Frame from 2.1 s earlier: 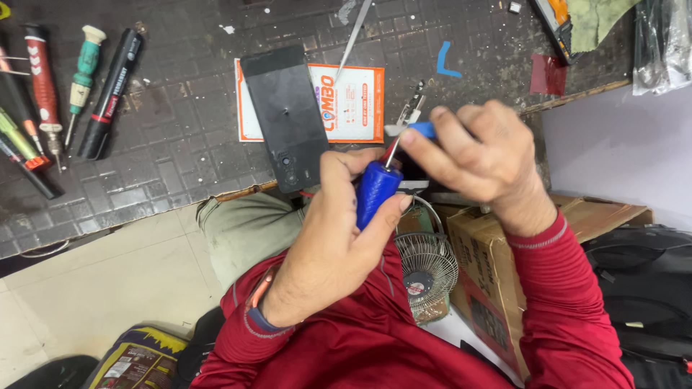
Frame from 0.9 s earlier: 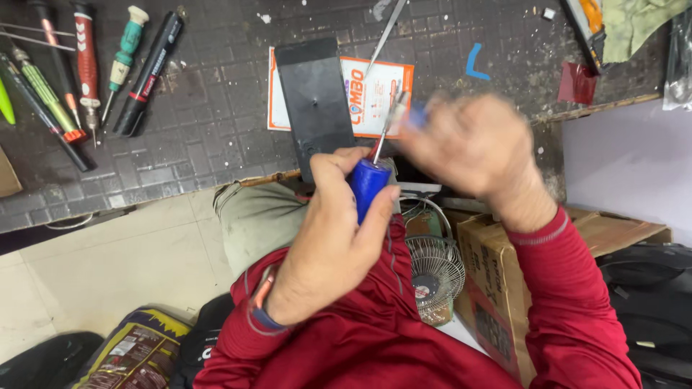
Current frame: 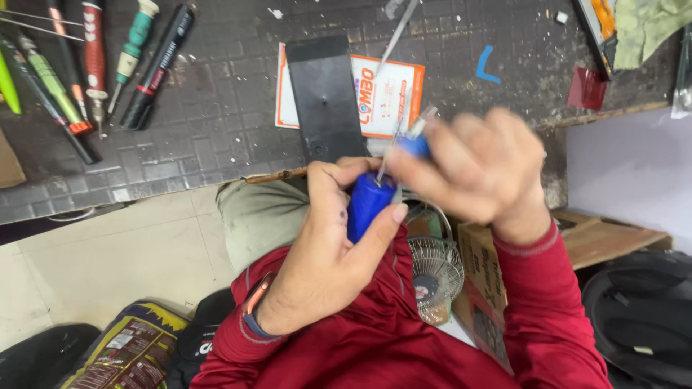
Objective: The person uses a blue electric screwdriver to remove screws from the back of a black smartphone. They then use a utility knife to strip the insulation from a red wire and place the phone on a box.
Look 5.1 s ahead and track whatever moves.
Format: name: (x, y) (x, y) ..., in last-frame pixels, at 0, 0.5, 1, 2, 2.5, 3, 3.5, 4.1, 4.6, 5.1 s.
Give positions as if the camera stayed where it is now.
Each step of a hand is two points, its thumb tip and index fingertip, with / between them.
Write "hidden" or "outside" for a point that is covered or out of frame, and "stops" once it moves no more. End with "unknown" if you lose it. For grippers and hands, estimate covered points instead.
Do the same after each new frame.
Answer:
blue electric screwdriver with red cable: (369, 205) (372, 210) (366, 192) (377, 186) (380, 201) (380, 190) (385, 202) (390, 216) (366, 227) (369, 224)
blue utility knife: (414, 146) (416, 165) (442, 120) (437, 134) (547, 70) (407, 193) (448, 178) (464, 160) (480, 90) (460, 169)
left hand: (394, 210)/(365, 168) (406, 215)/(374, 174) (385, 190)/(356, 156) (387, 189)/(367, 151) (393, 202)/(373, 165) (382, 208)/(370, 162) (392, 211)/(375, 170) (410, 223)/(388, 184) (356, 175)/(389, 160) (412, 216)/(376, 195)
right hand: (432, 146)/(400, 150) (416, 171)/(388, 169) (433, 116)/(413, 113) (441, 127)/(409, 126) (519, 49)/(495, 14) (409, 161)/(384, 140) (430, 152)/(414, 124) (457, 96)/(434, 104) (488, 126)/(472, 85) (450, 174)/(432, 167)

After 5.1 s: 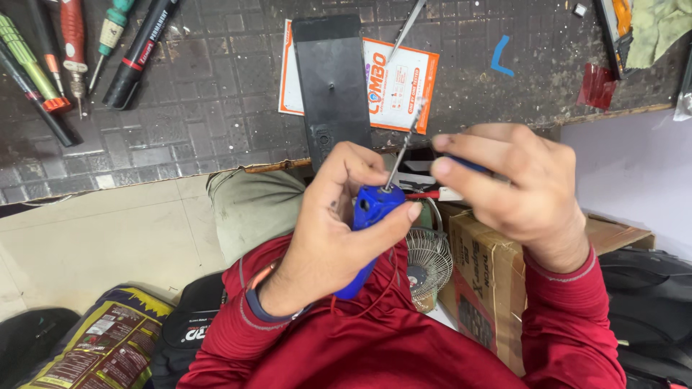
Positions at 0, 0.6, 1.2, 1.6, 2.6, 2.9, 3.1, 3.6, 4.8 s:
blue electric screwdriver with red cable: (371, 218) (362, 213) (356, 225) (362, 221) (352, 264) (347, 258) (352, 259) (358, 257) (362, 281)
blue utility knife: (467, 164) (458, 104) (470, 47) (411, 152) (421, 165) (427, 177) (491, 90) (493, 123) (547, 136)
left hand: (415, 212)/(379, 189) (392, 202)/(367, 188) (389, 212)/(363, 200) (394, 215)/(360, 200) (370, 209)/(374, 206) (364, 204)/(367, 200) (377, 206)/(375, 198) (392, 216)/(378, 203) (383, 242)/(386, 229)
right hand: (454, 169)/(440, 161) (464, 108)/(436, 94) (477, 82)/(450, 62) (413, 147)/(402, 152) (420, 160)/(410, 177) (421, 176)/(410, 182) (464, 103)/(432, 86) (474, 113)/(483, 76) (506, 130)/(488, 135)

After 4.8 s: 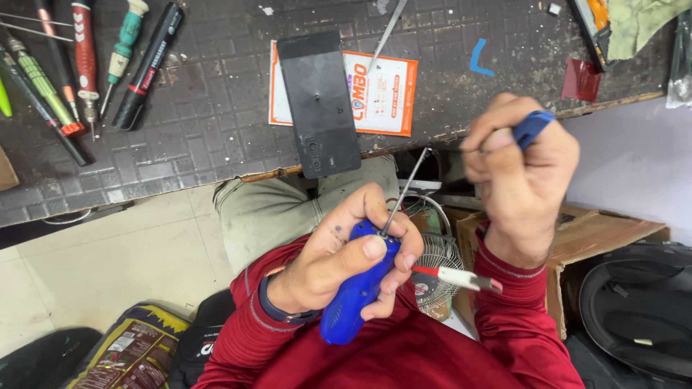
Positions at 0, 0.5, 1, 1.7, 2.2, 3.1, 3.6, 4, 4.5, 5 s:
blue electric screwdriver with red cable: (359, 281) (364, 281) (353, 281) (361, 271) (362, 277) (363, 254) (372, 252) (372, 266) (376, 271) (366, 270)
blue utility knife: (528, 130) (492, 148) (440, 139) (444, 169) (463, 170) (491, 137) (518, 152) (489, 173) (428, 200) (437, 140)
left hand: (376, 242)/(380, 230) (387, 242)/(387, 229) (357, 245)/(370, 231) (375, 232)/(378, 218) (379, 238)/(384, 225) (359, 189)/(373, 202) (369, 199)/(363, 206) (374, 204)/(374, 210) (381, 207)/(397, 211) (372, 198)/(382, 213)
right hand: (488, 127)/(473, 133) (438, 159)/(438, 165) (417, 171)/(412, 176) (398, 183)/(389, 180) (410, 187)/(408, 189) (473, 162)/(478, 116) (516, 196)/(522, 101) (478, 165)/(489, 149) (419, 200)/(421, 202) (435, 146)/(426, 137)

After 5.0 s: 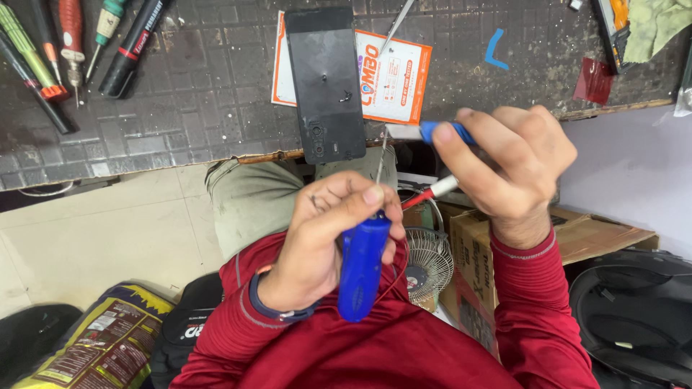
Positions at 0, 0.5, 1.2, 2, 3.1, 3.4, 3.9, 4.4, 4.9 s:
blue electric screwdriver with red cable: (362, 263) (364, 271) (374, 266) (372, 272) (371, 280) (344, 275) (307, 216) (297, 179) (213, 256)
blue utility knife: (449, 132) (466, 129) (447, 175) (463, 193) (575, 16) (568, 24) stops
black smartphone back panel: (325, 84) (325, 84) (325, 84) (325, 84) (325, 84) (325, 84) (325, 84) (329, 84) (129, 128)
silver metal tweezers: (398, 22) (398, 22) (398, 22) (398, 22) (398, 22) (398, 22) outside (445, 16) outside
left hand: (373, 188)/(382, 205) (376, 200)/(382, 215) (394, 207)/(393, 209) (391, 213)/(390, 221) (413, 240)/(409, 253) (365, 211)/(378, 225) (335, 191)/(311, 161) (322, 152)/(315, 162) (210, 216)/(211, 227)
right hand: (442, 139)/(435, 128) (460, 126)/(450, 128) (453, 184)/(436, 173) (442, 187)/(443, 191) (575, 59)/outside (481, 55)/(496, 4) (403, 57)/(393, 40) (416, 65)/(416, 51) (489, 7)/outside

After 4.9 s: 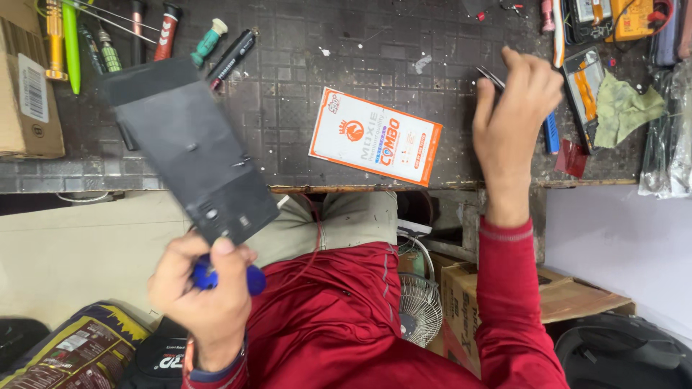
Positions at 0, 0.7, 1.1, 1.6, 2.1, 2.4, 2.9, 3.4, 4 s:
blue electric screwdriver with red cable: (222, 277) (181, 310) (178, 307) (147, 331) (150, 347) (155, 342) (194, 347) (259, 309) (264, 319)
black smartphone back panel: (192, 151) (88, 239) (88, 235) (66, 301) (50, 344) (57, 341) (84, 256) (335, 201) (615, 83)
orange and white Combo box: (375, 137) (394, 118) (482, 49) (430, 77) (389, 105) (251, 297) (426, 4) stops
silver metal tweezers: (493, 79) (512, 94) stops
left hand: (226, 237)/(224, 248) (145, 312)/(162, 308) (139, 309)/(159, 313) (64, 357)/(127, 347) (60, 368)/(115, 347) (77, 350)/(120, 333) (127, 328)/(148, 317) (292, 290)/(286, 281) (258, 299)/(256, 292)
right hand: (486, 89)/(494, 63) (411, 154)/(440, 130) (507, 88)/(507, 77) (467, 139)/(464, 96) (427, 159)/(419, 132) (315, 273)/(293, 265) (459, 14)/outside (344, 244)/(335, 214) (551, 141)/(608, 129)

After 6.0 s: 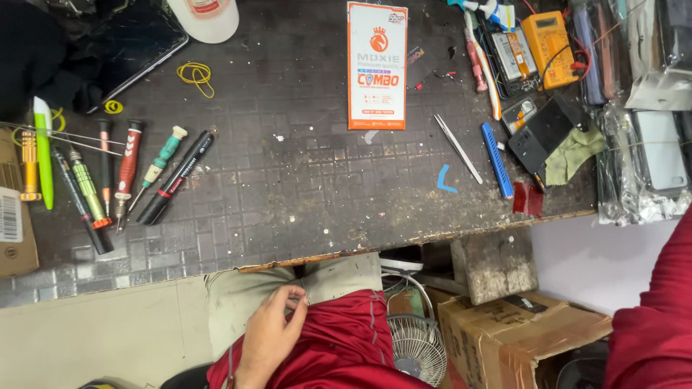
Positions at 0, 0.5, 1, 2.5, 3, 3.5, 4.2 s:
orange and white Combo box: (377, 66) (377, 66) (377, 66) (377, 66) (377, 66) (338, 119) (287, 200)
left hand: (304, 300)/(300, 292) (289, 272)/(288, 269) (276, 260)/(277, 261) (271, 256)/(281, 253) (277, 256)/(287, 251) (298, 268)/(297, 278) (263, 223)/(253, 196)

